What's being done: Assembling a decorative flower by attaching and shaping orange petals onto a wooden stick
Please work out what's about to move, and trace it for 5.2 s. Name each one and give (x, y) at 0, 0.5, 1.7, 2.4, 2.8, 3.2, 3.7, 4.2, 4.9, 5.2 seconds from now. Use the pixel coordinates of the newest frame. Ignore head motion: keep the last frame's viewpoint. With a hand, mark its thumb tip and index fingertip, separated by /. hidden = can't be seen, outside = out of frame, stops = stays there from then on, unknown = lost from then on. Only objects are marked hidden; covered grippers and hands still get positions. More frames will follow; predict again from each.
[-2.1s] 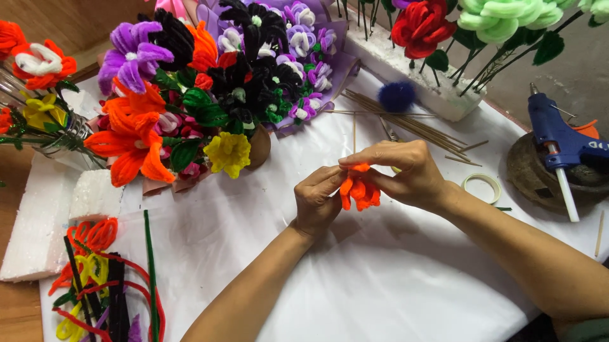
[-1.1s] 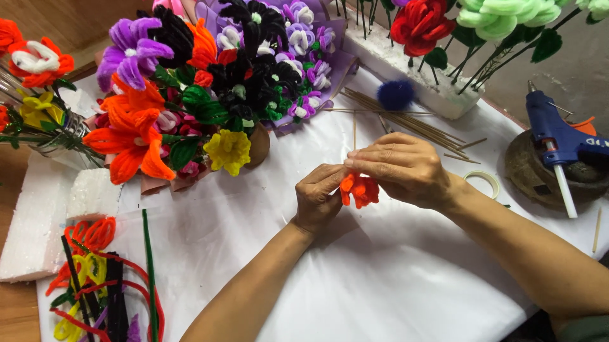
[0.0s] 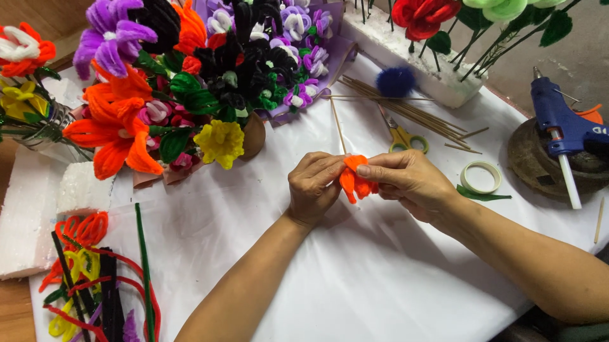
left hand: (348, 166)/(352, 163) (345, 164)/(351, 160) (358, 173)/(354, 153) (362, 179)/(363, 161) (362, 176)/(364, 159) (360, 174)/(364, 162) (359, 175)/(363, 164) stops
right hand: (355, 174)/(352, 173) (358, 168)/(353, 170) (359, 173)/(352, 159) (364, 158)/(360, 159) (366, 169)/(359, 158) (361, 163)/(359, 153) (363, 161)/(360, 155) (370, 160)/(363, 146) (371, 164)/(369, 171) (368, 175)/(365, 175)

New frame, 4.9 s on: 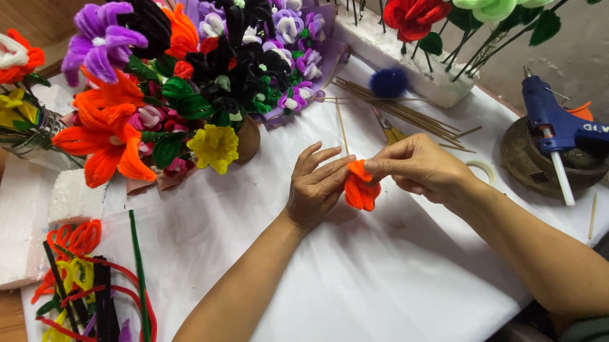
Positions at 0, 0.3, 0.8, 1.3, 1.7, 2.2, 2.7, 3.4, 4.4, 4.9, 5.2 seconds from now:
orange pipe-cleaner flower on a wooden stick: (361, 185) (360, 187) (358, 181) (362, 190) (353, 182) (354, 179) (347, 177) (349, 188) (364, 195) stops
left hand: (353, 178)/(357, 167) (351, 176)/(356, 166) (348, 171)/(351, 163) (351, 179)/(358, 169) (346, 171)/(349, 163) (345, 169)/(348, 159) (351, 172)/(343, 146) (365, 178)/(354, 156) (362, 186)/(365, 174) (361, 186)/(365, 182) (361, 185)/(363, 182)
right hand: (366, 166)/(365, 173) (363, 177)/(361, 177) (362, 174)/(356, 172) (360, 191)/(357, 188) (352, 177)/(349, 172) (369, 161)/(364, 160) (354, 190)/(355, 157) (363, 185)/(353, 177) (362, 174)/(358, 166) (360, 170)/(357, 163) (360, 172)/(355, 163)

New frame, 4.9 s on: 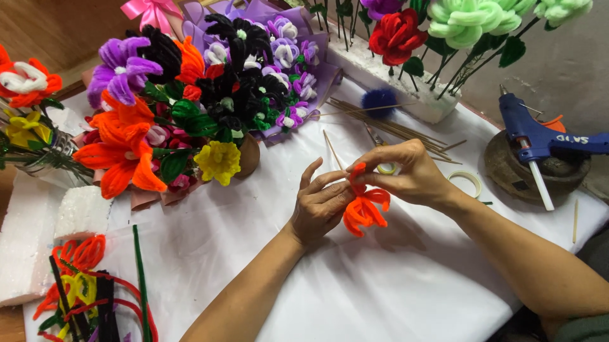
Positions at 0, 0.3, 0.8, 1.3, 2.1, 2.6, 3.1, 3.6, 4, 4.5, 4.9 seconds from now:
orange pipe-cleaner flower on a wooden stick: (364, 204) (363, 205) (362, 205) (362, 207) (351, 197) (349, 195) (360, 197) (359, 198) (357, 194) stops
left hand: (356, 195)/(360, 191) (356, 194)/(358, 192) (355, 194)/(358, 191) (356, 194)/(357, 193) (348, 187)/(350, 179) (350, 185)/(349, 176) (353, 191)/(356, 184) (350, 190)/(354, 185) (348, 187)/(351, 182) stops
right hand: (353, 180)/(350, 173) (354, 182)/(349, 173) (355, 179)/(352, 175) (355, 182)/(348, 181) (376, 192)/(357, 184) (354, 204)/(356, 190) (362, 170)/(358, 164) (361, 174)/(355, 172) (362, 170)/(363, 168) (365, 168)/(367, 165) (361, 171)/(360, 173)

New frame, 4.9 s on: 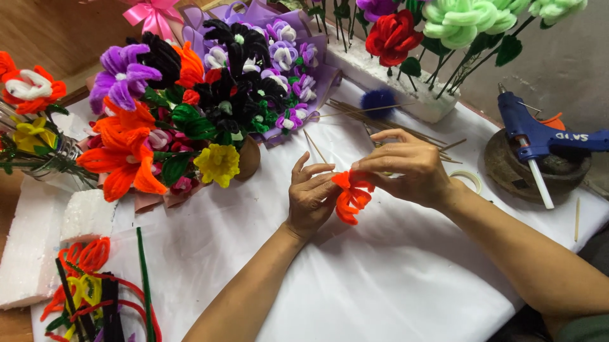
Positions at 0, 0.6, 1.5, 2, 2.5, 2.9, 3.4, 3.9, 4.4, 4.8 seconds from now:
orange pipe-cleaner flower on a wooden stick: (351, 194) (349, 190) (349, 202) (350, 195) (349, 189) (347, 191) (344, 192) (347, 196) (337, 189) (335, 188)
left hand: (346, 186)/(347, 180) (351, 194)/(348, 173) (351, 193)/(350, 174) (345, 187)/(349, 173) (339, 184)/(345, 171) (338, 184)/(344, 172) (337, 184)/(344, 174) (339, 185)/(345, 175) (343, 184)/(335, 175) (343, 180)/(335, 174)
right hand: (358, 170)/(357, 171) (361, 187)/(345, 168) (358, 201)/(347, 178) (352, 183)/(349, 175) (351, 171)/(351, 164) (353, 172)/(349, 177) (349, 189)/(339, 174) (348, 188)/(339, 191) (352, 208)/(354, 197) (341, 205)/(339, 205)

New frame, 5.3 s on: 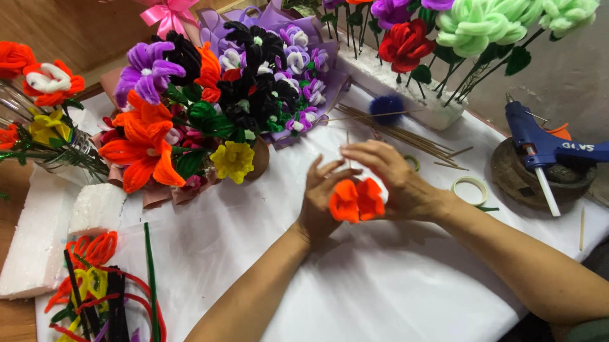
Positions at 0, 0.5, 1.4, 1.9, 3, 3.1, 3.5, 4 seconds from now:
orange pipe-cleaner flower on a wooden stick: (356, 199) (367, 209) (367, 199) (368, 201) (354, 182) (352, 181) stops
left hand: (364, 192)/(357, 180) (373, 200)/(371, 185) (389, 206)/(371, 176) (381, 196)/(378, 180) (376, 178)/(363, 167) (376, 178)/(361, 168) (377, 178)/(359, 172) (372, 174)/(358, 174)
right hand: (351, 220)/(344, 152) (345, 225)/(342, 205) (346, 220)/(346, 182) (344, 203)/(350, 194) (365, 193)/(365, 194) (363, 197)/(364, 196) (357, 199)/(360, 203) (359, 196)/(360, 193)

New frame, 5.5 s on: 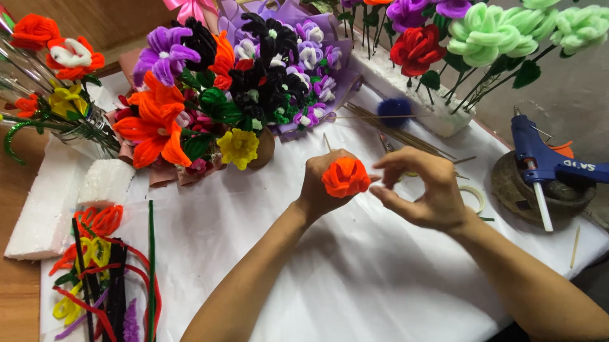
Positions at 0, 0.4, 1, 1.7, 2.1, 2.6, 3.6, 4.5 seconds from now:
left hand: (374, 173)/(356, 173) (368, 176)/(353, 167) (379, 194)/(354, 187) (369, 182)/(352, 183) (372, 172)/(354, 174) (371, 165)/(349, 176) (372, 169)/(350, 181) (373, 175)/(347, 181)
right hand: (370, 189)/(373, 171) (364, 188)/(368, 181) (360, 198)/(359, 201) (371, 189)/(366, 175) (362, 188)/(366, 182) (357, 193)/(361, 190) (359, 197)/(363, 203) (353, 198)/(357, 203)

